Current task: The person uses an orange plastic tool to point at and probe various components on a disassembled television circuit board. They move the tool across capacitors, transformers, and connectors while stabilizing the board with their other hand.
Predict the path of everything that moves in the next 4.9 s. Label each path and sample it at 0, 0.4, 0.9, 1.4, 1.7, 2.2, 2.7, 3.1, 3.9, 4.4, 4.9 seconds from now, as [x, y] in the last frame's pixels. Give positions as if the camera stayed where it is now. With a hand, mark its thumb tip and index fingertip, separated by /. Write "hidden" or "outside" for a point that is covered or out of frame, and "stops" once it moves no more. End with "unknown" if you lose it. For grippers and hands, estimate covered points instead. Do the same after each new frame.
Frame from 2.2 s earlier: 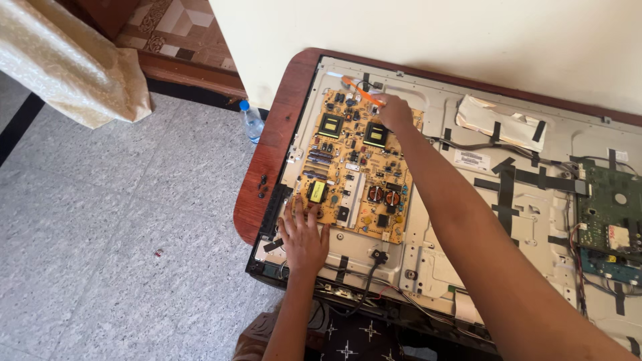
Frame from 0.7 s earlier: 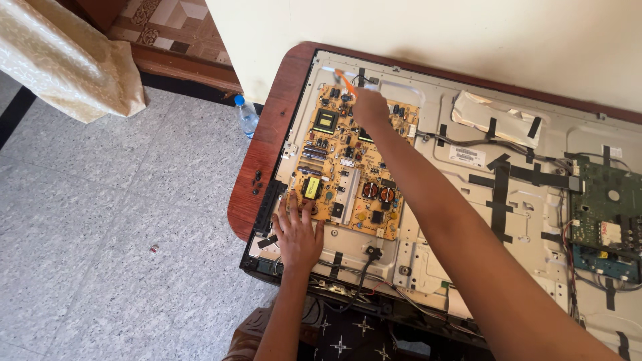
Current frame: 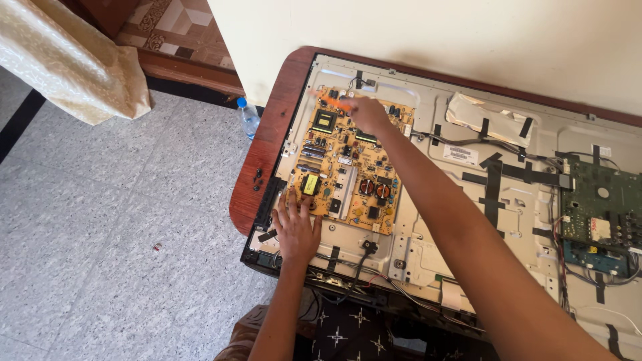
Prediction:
orange toothbrush: [338, 103] [339, 107] [340, 144] [350, 127] [346, 122] [345, 119] [352, 112] [353, 122] [335, 138] [364, 135] [393, 135]
left hand: [319, 216]/[307, 197] [319, 215]/[307, 198] [319, 215]/[304, 194] [324, 215]/[303, 192] [325, 214]/[304, 193] [325, 216]/[305, 193] [325, 213]/[304, 191] [324, 213]/[304, 192] [325, 212]/[304, 190] [327, 207]/[304, 185] outside
right hand: [354, 110]/[347, 101] [354, 122]/[344, 106] [357, 154]/[339, 143] [365, 145]/[353, 125] [356, 142]/[350, 120] [358, 144]/[354, 122] [363, 134]/[360, 114] [364, 146]/[362, 126] [350, 162]/[343, 142] [376, 158]/[372, 139] [403, 159]/[402, 140]

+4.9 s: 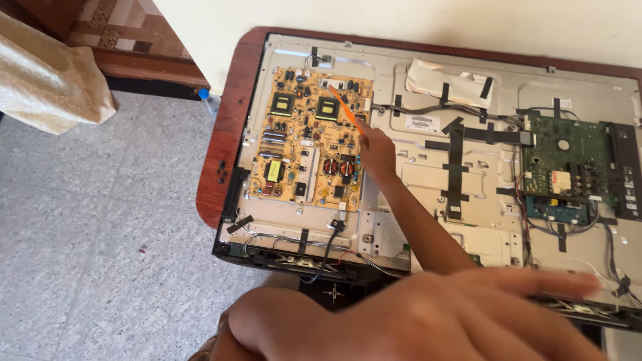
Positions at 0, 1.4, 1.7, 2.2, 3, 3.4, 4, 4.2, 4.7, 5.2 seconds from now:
orange toothbrush: [349, 113] [338, 98] [358, 105] [359, 111] [376, 116] [373, 132] [369, 139] [363, 142] [341, 137] [325, 144]
left hand: outside [333, 173]/[323, 154] stops
right hand: [362, 136]/[358, 117] [347, 124]/[346, 101] [369, 128]/[365, 110] [369, 135]/[368, 116] [382, 140]/[382, 122] [379, 159]/[380, 141] [378, 168]/[376, 148] [374, 168]/[370, 149] [359, 161]/[349, 139] [349, 162]/[334, 144]

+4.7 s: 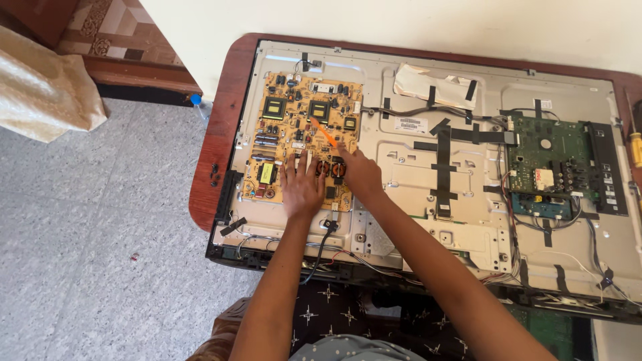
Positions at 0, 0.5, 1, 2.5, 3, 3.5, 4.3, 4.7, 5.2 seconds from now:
orange toothbrush: [331, 139] [315, 147] [283, 151] [298, 159] [290, 181] [272, 186] [305, 180] [315, 196] [306, 186]
left hand: [322, 174]/[315, 156] [322, 174]/[312, 156] [272, 185]/[243, 169] [248, 191]/[235, 172] [247, 192]/[238, 171] [245, 193]/[238, 171] [248, 191]/[243, 170] [248, 190]/[244, 170] [252, 188]/[246, 170]
right hand: [349, 163]/[339, 141] [340, 164]/[324, 147] [313, 161]/[292, 151] [328, 170]/[305, 158] [318, 191]/[297, 179] [303, 190]/[279, 183] [328, 197]/[317, 182] [338, 223]/[325, 200] [324, 216]/[314, 190]

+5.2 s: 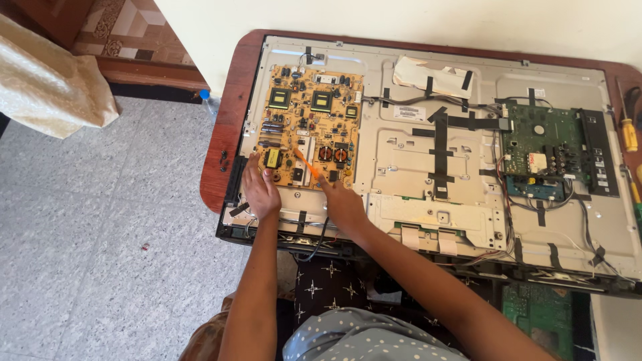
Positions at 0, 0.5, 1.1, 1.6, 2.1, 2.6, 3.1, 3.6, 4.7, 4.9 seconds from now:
orange toothbrush: [313, 170] [315, 184] [324, 193] [346, 167] [342, 177] [348, 172] [346, 181] [356, 178] [347, 190] [364, 189]
left hand: [263, 168]/[257, 153] [264, 170]/[257, 155] [263, 168]/[257, 154] [263, 168]/[258, 153] [263, 170]/[257, 154] [264, 169]/[258, 154] [266, 166]/[257, 154] [265, 164]/[257, 153] [327, 201]/[321, 195] [342, 208]/[326, 199]
right hand: [330, 199]/[321, 174] [338, 216]/[326, 189] [345, 224]/[335, 194] [366, 195]/[355, 173] [362, 202]/[351, 180] [370, 199]/[360, 179] [363, 207]/[355, 186] [372, 199]/[364, 180] [373, 202]/[360, 191] [388, 200]/[375, 189]

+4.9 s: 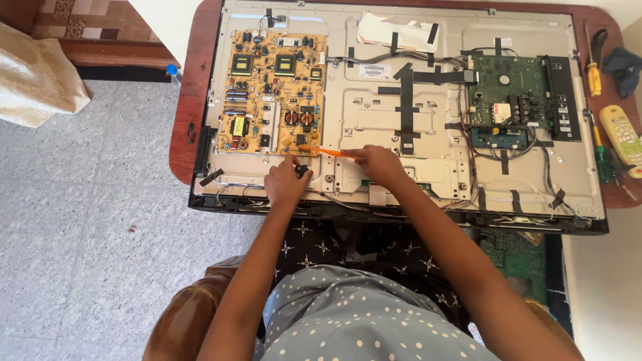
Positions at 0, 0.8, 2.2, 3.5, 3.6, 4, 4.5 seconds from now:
orange toothbrush: [332, 152] [337, 153] [339, 151] [322, 161] [331, 163] [347, 163] [354, 147]
left hand: [311, 173]/[296, 165] [311, 162]/[297, 161] [306, 155]/[298, 160] [256, 163]/[250, 152] stops
right hand: [356, 162]/[343, 152] [360, 164]/[348, 151] [360, 164]/[351, 152] [348, 168]/[334, 159] [358, 169]/[344, 160] [375, 164]/[359, 156] [377, 162]/[367, 152]

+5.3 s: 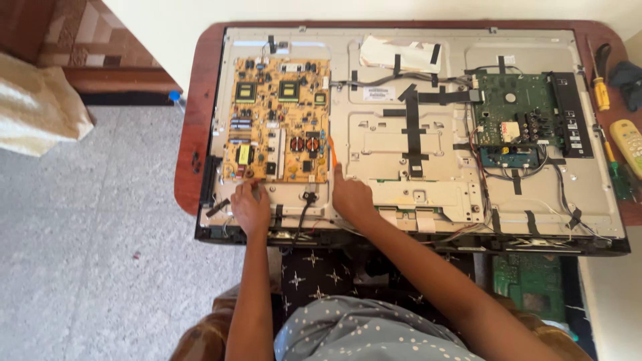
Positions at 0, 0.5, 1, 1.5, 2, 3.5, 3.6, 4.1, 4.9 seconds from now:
orange toothbrush: [334, 157] [334, 141] [334, 135] [336, 143] [333, 108] [332, 73] [331, 71] [291, 85] [334, 65]
right hand: [341, 188]/[341, 161] [342, 169]/[342, 143] [337, 161]/[339, 137] [340, 162]/[338, 140] [336, 134]/[336, 112] [336, 94]/[334, 77] [336, 94]/[333, 76] [299, 98]/[290, 80] [337, 82]/[334, 66]

